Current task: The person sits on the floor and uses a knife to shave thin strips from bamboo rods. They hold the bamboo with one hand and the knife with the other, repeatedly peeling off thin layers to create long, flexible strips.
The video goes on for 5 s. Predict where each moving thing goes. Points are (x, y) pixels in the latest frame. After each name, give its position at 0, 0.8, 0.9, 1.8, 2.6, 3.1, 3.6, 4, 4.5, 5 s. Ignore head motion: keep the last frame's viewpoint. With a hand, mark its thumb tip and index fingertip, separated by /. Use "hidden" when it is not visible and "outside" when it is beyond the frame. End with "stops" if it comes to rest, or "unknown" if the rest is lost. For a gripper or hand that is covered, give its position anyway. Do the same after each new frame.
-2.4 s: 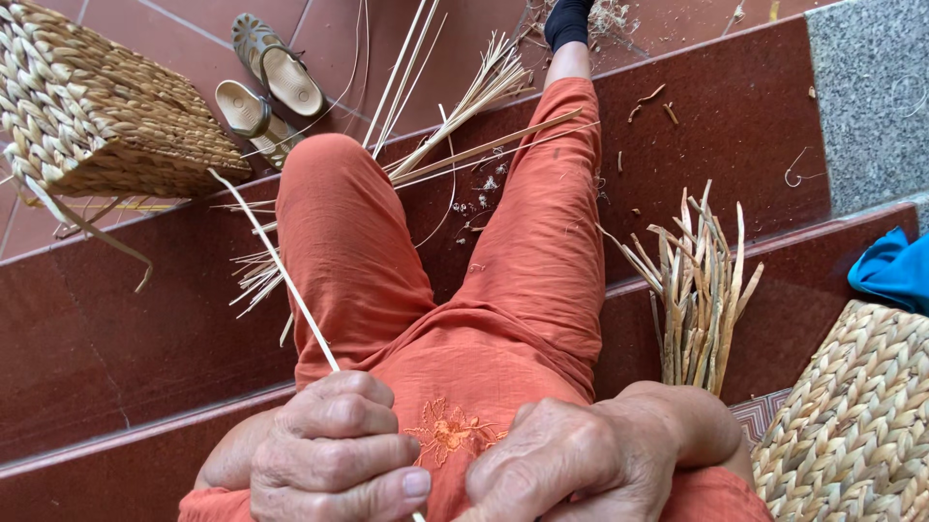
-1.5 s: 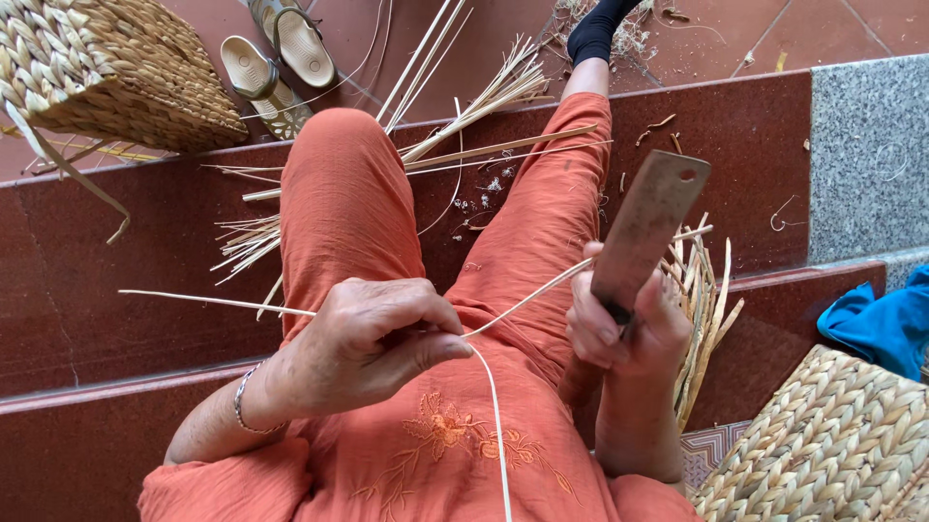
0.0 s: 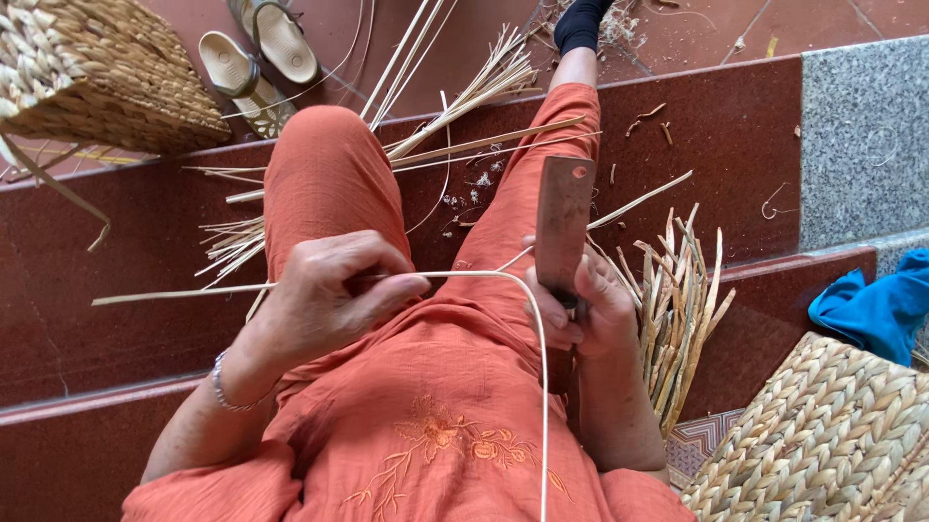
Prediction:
cleaver knife with wooden handle: (559, 254) (514, 258) (505, 248) (605, 194) (556, 193) (551, 183) (507, 204) (488, 211) (469, 240) (461, 239)
thin pale bamboo strip: (428, 274) (472, 234) (483, 229) (524, 168) (528, 171) (484, 166) (575, 146) (561, 131) (562, 85) (527, 89)
left hand: (424, 283)/(409, 275) (470, 237)/(439, 229) (474, 235)/(440, 221) (529, 167)/(485, 161) (485, 170)/(466, 171) (490, 164)/(459, 167) (498, 156)/(478, 170) (498, 150)/(487, 109) (498, 155)/(497, 156) (490, 151)/(488, 150)
right hand: (587, 269)/(527, 244) (542, 247)/(485, 231) (534, 241)/(480, 227) (648, 163)/(589, 145) (576, 160)/(540, 165) (557, 117)/(523, 132) (508, 137)/(456, 139) (474, 147)/(453, 162) (434, 168)/(407, 185) (428, 170)/(392, 190)

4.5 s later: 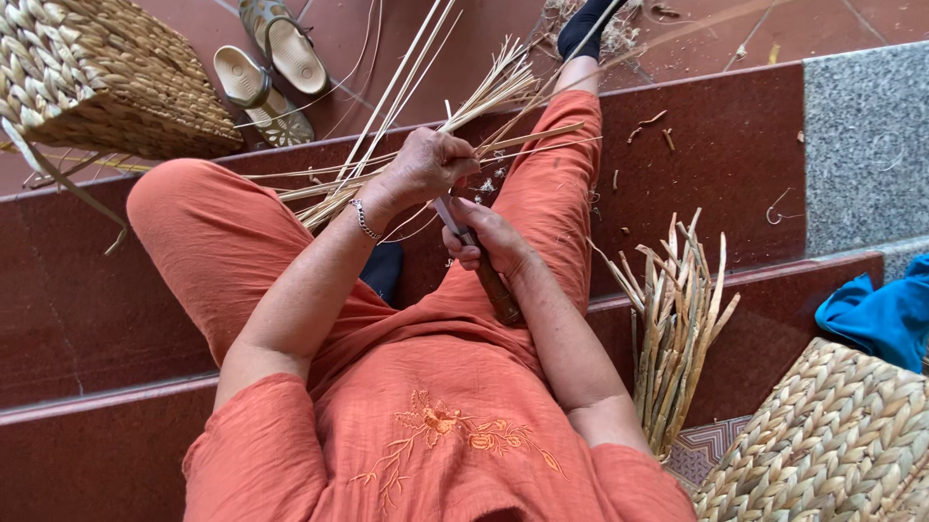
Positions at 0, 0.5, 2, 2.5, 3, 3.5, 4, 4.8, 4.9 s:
cleaver knife with wooden handle: (467, 244) (460, 242) hidden (548, 422) (581, 324) (603, 277) (592, 221) (507, 233) (512, 231)
thin pale bamboo strip: (559, 90) (524, 94) (345, 392) (519, 403) (504, 326) (516, 277) (655, 178) (579, 181) (588, 183)
left hand: (497, 160)/(496, 161) (488, 156)/(487, 155) (359, 414)/(363, 371) (436, 351)/(430, 313) (423, 312)/(440, 302) (439, 287)/(445, 266) (369, 342)/(376, 330) (478, 293)/(485, 256) (485, 304)/(492, 279)
right hand: (433, 172)/(407, 189) (427, 174)/(392, 194) (504, 475)/(455, 465) (590, 419)/(508, 400) (612, 338)/(538, 311) (640, 283)/(572, 246) (628, 198)/(576, 180) (524, 177)/(482, 165) (528, 174)/(487, 160)

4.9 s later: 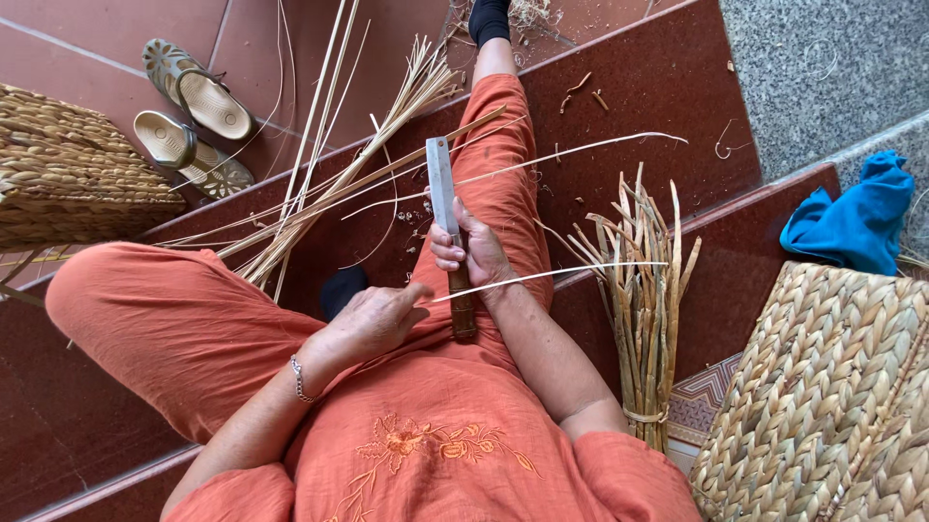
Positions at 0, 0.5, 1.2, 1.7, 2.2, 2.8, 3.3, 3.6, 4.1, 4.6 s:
cleaver knife with wooden handle: (449, 232) (424, 236) (453, 217) (457, 214) (490, 199) (492, 210) (603, 184) (430, 260) (448, 249) (415, 275)
thin pale bamboo strip: (511, 167) (501, 117) hidden hidden hidden hidden hidden hidden hidden hidden
long bamboo strip: hidden hidden hidden (295, 203) (378, 163) (369, 184) (575, 158) (564, 107) (553, 120) (541, 132)
left hand: (440, 310)/(442, 284) (406, 166)/(419, 167) (232, 204)/(232, 195) (336, 167)/(344, 156) (400, 159)/(401, 157) (437, 171)/(432, 166) (312, 283)/(320, 263) (374, 267)/(379, 255) (366, 285)/(379, 277) (379, 296)/(390, 294)
right hand: (448, 172)/(407, 167) (414, 180)/(382, 191) (449, 153)/(401, 156) (460, 148)/(409, 148) (503, 157)/(457, 143) (496, 191)/(481, 159) (613, 161)/(602, 124) (437, 263)/(420, 232) (450, 251)/(440, 219) (426, 280)/(413, 257)

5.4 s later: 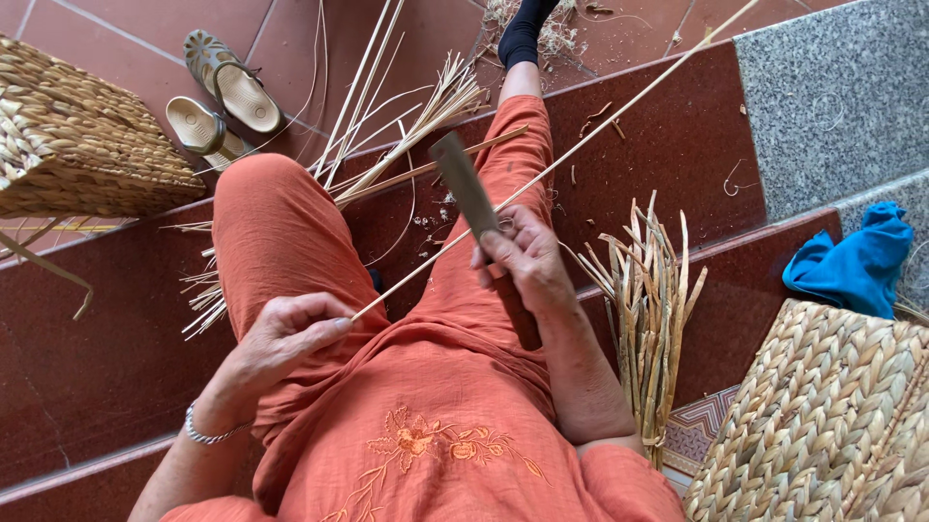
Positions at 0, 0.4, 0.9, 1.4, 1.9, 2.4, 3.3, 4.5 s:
cleaver knife with wooden handle: (483, 232) (469, 234) (444, 246) (488, 221) (517, 207) (476, 212) (525, 281) (476, 274)
long bamboo strip: (559, 162) (574, 152) (579, 142) (524, 192) (459, 223) (332, 265) (243, 257) (248, 283)
left hand: (344, 325)/(357, 326) (368, 302)/(374, 279) (379, 288)/(379, 280) (312, 313)/(318, 307) (241, 314)/(251, 302) (295, 275)/(306, 256) (345, 236)/(335, 233) (408, 255)/(408, 244)
right hand: (488, 234)/(487, 228) (470, 239)/(472, 228) (452, 253)/(452, 244) (496, 225)/(495, 220) (526, 209)/(527, 200) (482, 223)/(483, 218) (535, 232)/(510, 191) (498, 248)/(463, 221)

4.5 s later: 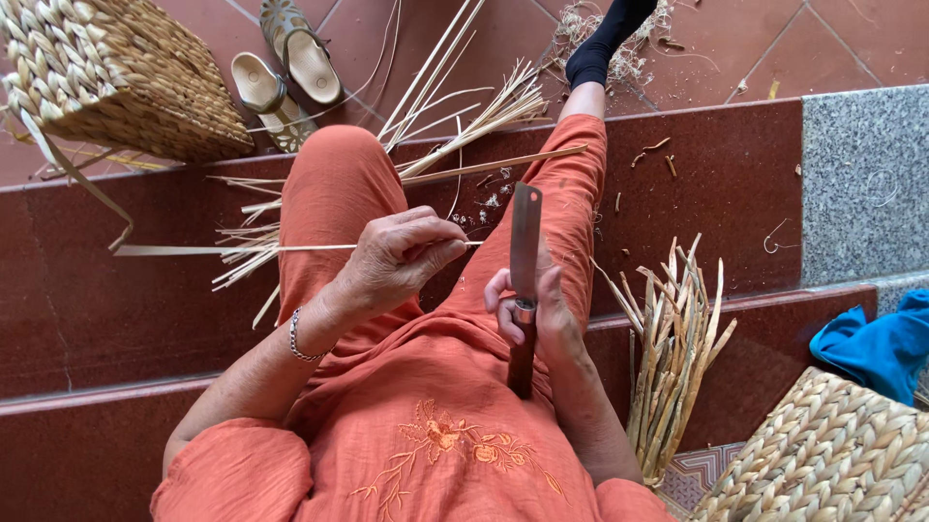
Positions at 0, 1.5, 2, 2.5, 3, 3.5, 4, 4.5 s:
cleaver knife with wooden handle: (523, 283) (509, 307) (508, 309) (504, 306) (517, 299) (501, 296) (501, 304) (531, 302)
long bamboo strip: (305, 248) (317, 246) (313, 241) (300, 238) (306, 249) (331, 260) (361, 268) (392, 264)
left hand: (463, 251)/(464, 240) (468, 281)/(465, 273) (472, 286)/(467, 277) (472, 286)/(467, 277) (464, 274)/(446, 265) (472, 276)/(463, 268) (457, 281)/(450, 278) (418, 274)/(413, 271)
right hand: (553, 261)/(518, 228) (537, 309)/(484, 273) (535, 306)/(484, 277) (530, 300)/(490, 274) (548, 292)/(482, 264) (532, 288)/(478, 271) (529, 292)/(472, 278) (557, 292)/(494, 270)

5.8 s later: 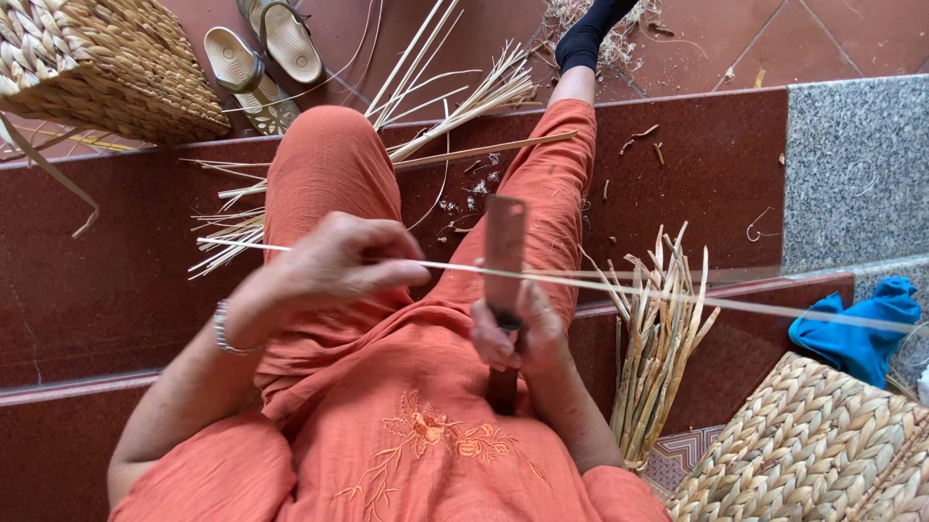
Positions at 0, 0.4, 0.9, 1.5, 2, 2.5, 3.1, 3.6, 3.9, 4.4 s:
cleaver knife with wooden handle: (502, 293) (492, 295) (568, 239) (473, 126) (557, 125) (694, 139) (598, 228) (517, 239) (478, 257) (496, 268)
long bamboo strip: (501, 273) (559, 280) (691, 183) (317, 215) (337, 260) (309, 295) (303, 270) (304, 247) (252, 233) (263, 235)
thin split bamboo sliver: hidden hidden hidden hidden hidden hidden (373, 284) (413, 266) stops
left hand: (417, 272)/(413, 265) (421, 278)/(420, 279) (494, 209)/(491, 187) (457, 170)/(444, 127) (416, 228)/(408, 224) (403, 248)/(399, 244) (385, 245)/(388, 238) (391, 231)/(392, 213) (431, 229)/(421, 220) (435, 233)/(432, 221)
right hand: (535, 283)/(475, 260) (522, 284)/(457, 264) (604, 206)/(547, 204) (470, 145)/(506, 87) (549, 132)/(605, 79) (689, 133)/(725, 111) (621, 223)/(587, 188) (542, 241)/(507, 196) (495, 251)/(468, 219) (516, 270)/(484, 227)

